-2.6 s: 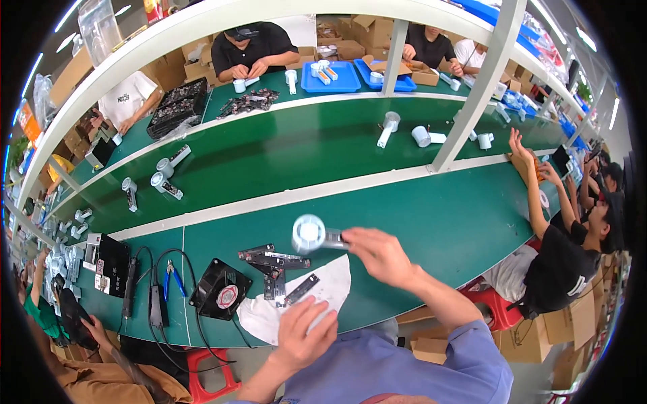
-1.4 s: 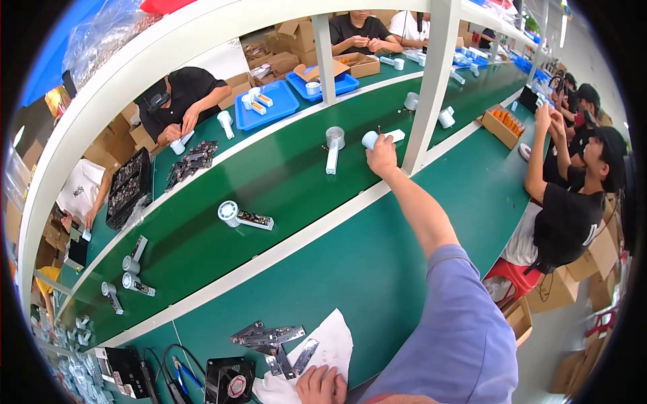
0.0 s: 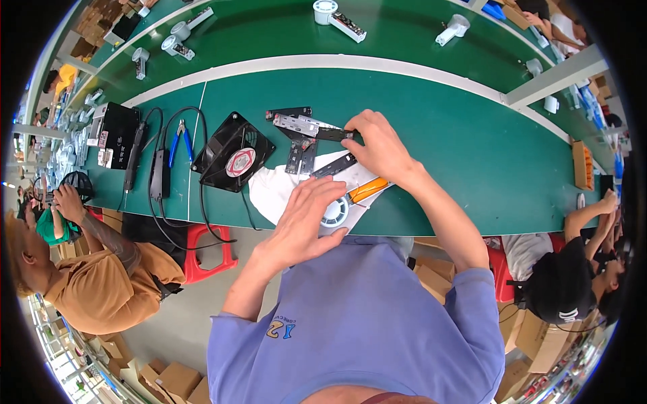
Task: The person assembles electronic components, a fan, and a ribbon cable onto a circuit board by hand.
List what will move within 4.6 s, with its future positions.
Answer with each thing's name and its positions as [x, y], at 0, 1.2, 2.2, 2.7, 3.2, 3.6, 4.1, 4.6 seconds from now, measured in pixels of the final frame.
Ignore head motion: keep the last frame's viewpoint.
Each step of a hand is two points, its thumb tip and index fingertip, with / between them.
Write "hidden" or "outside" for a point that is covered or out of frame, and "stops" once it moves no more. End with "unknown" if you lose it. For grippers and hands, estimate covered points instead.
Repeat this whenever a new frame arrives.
light blue handheld fan housing: [349, 203] [364, 185] stops
narrow black circuit board: [336, 134] [374, 194] [390, 201] [392, 205] [392, 206] [392, 205] [385, 201] [383, 201]
left hand: [339, 228]/[345, 189] [358, 198]/[360, 193] [361, 198]/[362, 193] [364, 198]/[366, 192] [363, 198]/[364, 196] stops
right hand: [347, 142]/[348, 127] [382, 194]/[377, 179] [373, 198]/[374, 185] [377, 202]/[377, 186] stops

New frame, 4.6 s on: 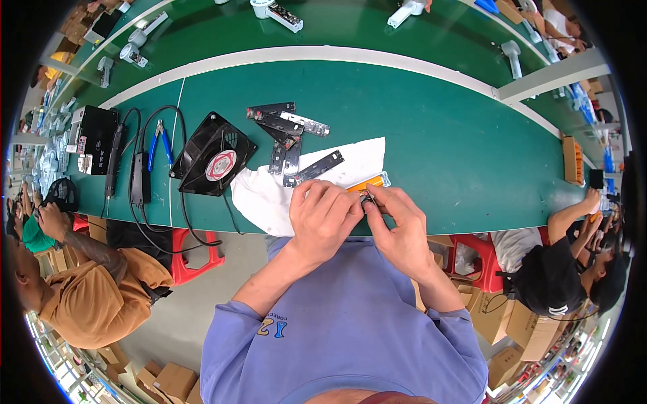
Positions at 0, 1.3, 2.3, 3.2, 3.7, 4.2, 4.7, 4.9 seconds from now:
light blue handheld fan housing: [355, 188] [355, 187] [355, 188] [358, 186] [358, 181] [371, 188] [372, 181] [373, 181]
narrow black circuit board: [373, 202] [376, 203] [371, 199] [370, 197] [369, 192] [386, 194] stops
left hand: [351, 199]/[352, 199] [356, 200]/[357, 196] [351, 203]/[354, 198] [350, 197]/[353, 190] [349, 194]/[353, 188] [362, 199]/[360, 194] stops
right hand: [370, 207]/[370, 186] [364, 199]/[366, 187] [370, 203]/[367, 188] [366, 202]/[365, 186] [366, 198]/[365, 184] [379, 195]/[379, 185] [376, 191]/[376, 182] [376, 190]/[377, 181]

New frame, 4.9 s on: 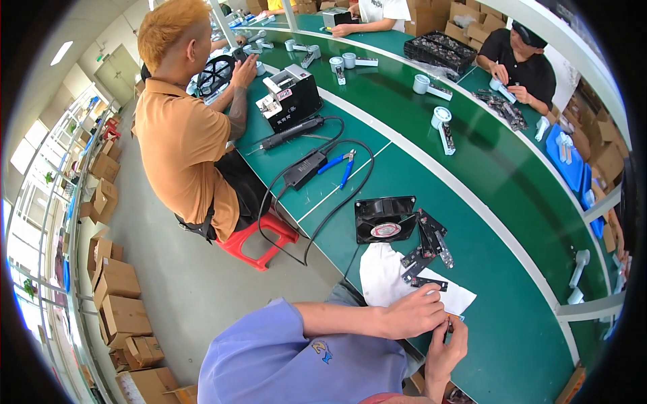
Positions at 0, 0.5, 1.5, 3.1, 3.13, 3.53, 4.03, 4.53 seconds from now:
light blue handheld fan housing: [450, 316] [448, 315] [444, 319] [446, 313] [446, 313] [442, 312] [445, 308] [435, 321]
narrow black circuit board: [450, 327] [449, 326] [452, 335] [464, 318] [464, 318] [457, 317] [453, 311] [443, 326]
left hand: [436, 322]/[439, 316] [440, 321]/[439, 315] [432, 321]/[438, 314] [415, 320]/[432, 308] [416, 321]/[434, 307] [411, 320]/[431, 306] [414, 318]/[429, 308] [426, 323]/[434, 314]

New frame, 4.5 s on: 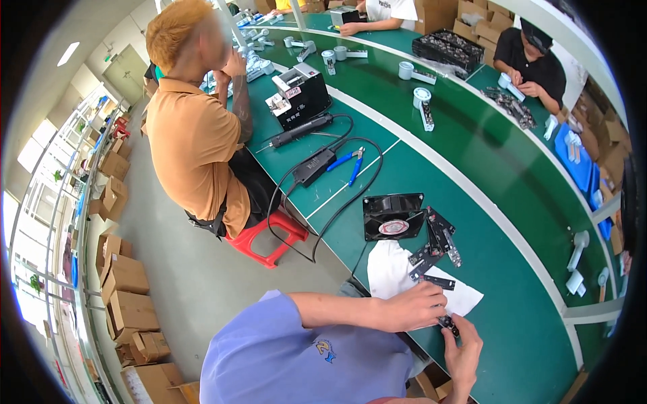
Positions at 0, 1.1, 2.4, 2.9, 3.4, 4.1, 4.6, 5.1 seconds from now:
light blue handheld fan housing: [442, 320] [536, 274] [516, 177] stops
light blue handheld fan housing: [576, 284] [576, 284] [568, 277] [561, 300] [471, 341] [443, 313] [435, 317] [435, 315]
narrow black circuit board: [450, 325] [528, 291] [522, 192] stops
left hand: [434, 323]/[442, 313] [414, 331]/[432, 329] [422, 327]/[428, 317] [427, 331]/[442, 317] [453, 341]/[483, 302] [424, 330]/[451, 285] [413, 327]/[434, 292] [413, 321]/[436, 294]
right hand: [447, 332]/[455, 318] [509, 298]/[520, 285] [563, 276]/[579, 271] [552, 306]/[574, 290] [470, 342]/[493, 307] [445, 334]/[445, 323] [445, 326]/[444, 324] [458, 297]/[464, 285]

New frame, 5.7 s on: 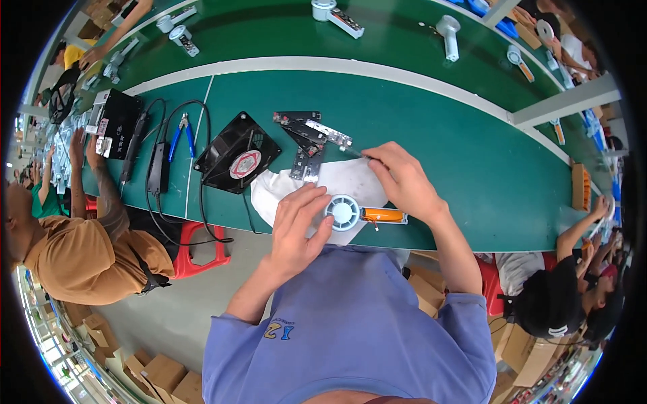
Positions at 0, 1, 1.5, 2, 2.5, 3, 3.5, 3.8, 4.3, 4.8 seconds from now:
light blue handheld fan housing: [360, 213] [374, 212] [370, 211] [370, 211] [373, 208] [365, 212] [364, 211] [362, 209] [367, 207] [375, 213]
narrow black circuit board: [359, 155] [443, 196] [395, 218] [402, 229] [403, 212] [405, 208] [405, 196] [436, 173] [431, 167] [415, 192]
left hand: [330, 219]/[328, 196] [363, 224]/[375, 220] [362, 223]/[365, 218] [360, 220]/[369, 205] [366, 216]/[373, 208] [364, 216]/[367, 209] [350, 206]/[355, 200] [343, 205]/[350, 202] [358, 208]/[363, 203] [364, 214]/[371, 209]
right hand: [373, 163]/[368, 153] [446, 182]/[441, 183] [373, 220]/[377, 211] [380, 225]/[381, 219] [379, 211]/[381, 206] [389, 204]/[388, 201] [397, 194]/[397, 184] [432, 176]/[430, 170] [427, 172]/[434, 155] [406, 196]/[402, 178]

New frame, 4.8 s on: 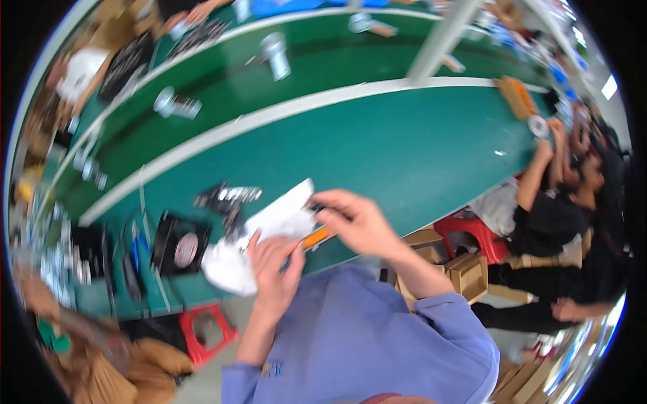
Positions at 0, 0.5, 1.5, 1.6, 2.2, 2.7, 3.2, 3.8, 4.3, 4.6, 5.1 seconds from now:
narrow black circuit board: [326, 209] [320, 240] [322, 239] [322, 240] [323, 239] [320, 239] [321, 242] [321, 239] [327, 232] [329, 227] [326, 224]
left hand: [298, 249]/[298, 242] [297, 244]/[295, 240] [298, 243]/[295, 239] [298, 243]/[295, 239] [300, 243]/[297, 239] [301, 243]/[297, 240] [303, 245]/[300, 239] [302, 242]/[301, 238] [309, 243]/[306, 236] [313, 236]/[306, 234] [313, 232]/[306, 232]
right hand: [321, 217]/[310, 203] [313, 243]/[302, 226] [312, 239]/[304, 224] [313, 240]/[304, 226] [313, 239]/[305, 227] [313, 239]/[305, 226] [314, 243]/[305, 230] [313, 241]/[308, 229] [321, 235]/[316, 226] [318, 229]/[316, 222] [317, 226]/[315, 219]

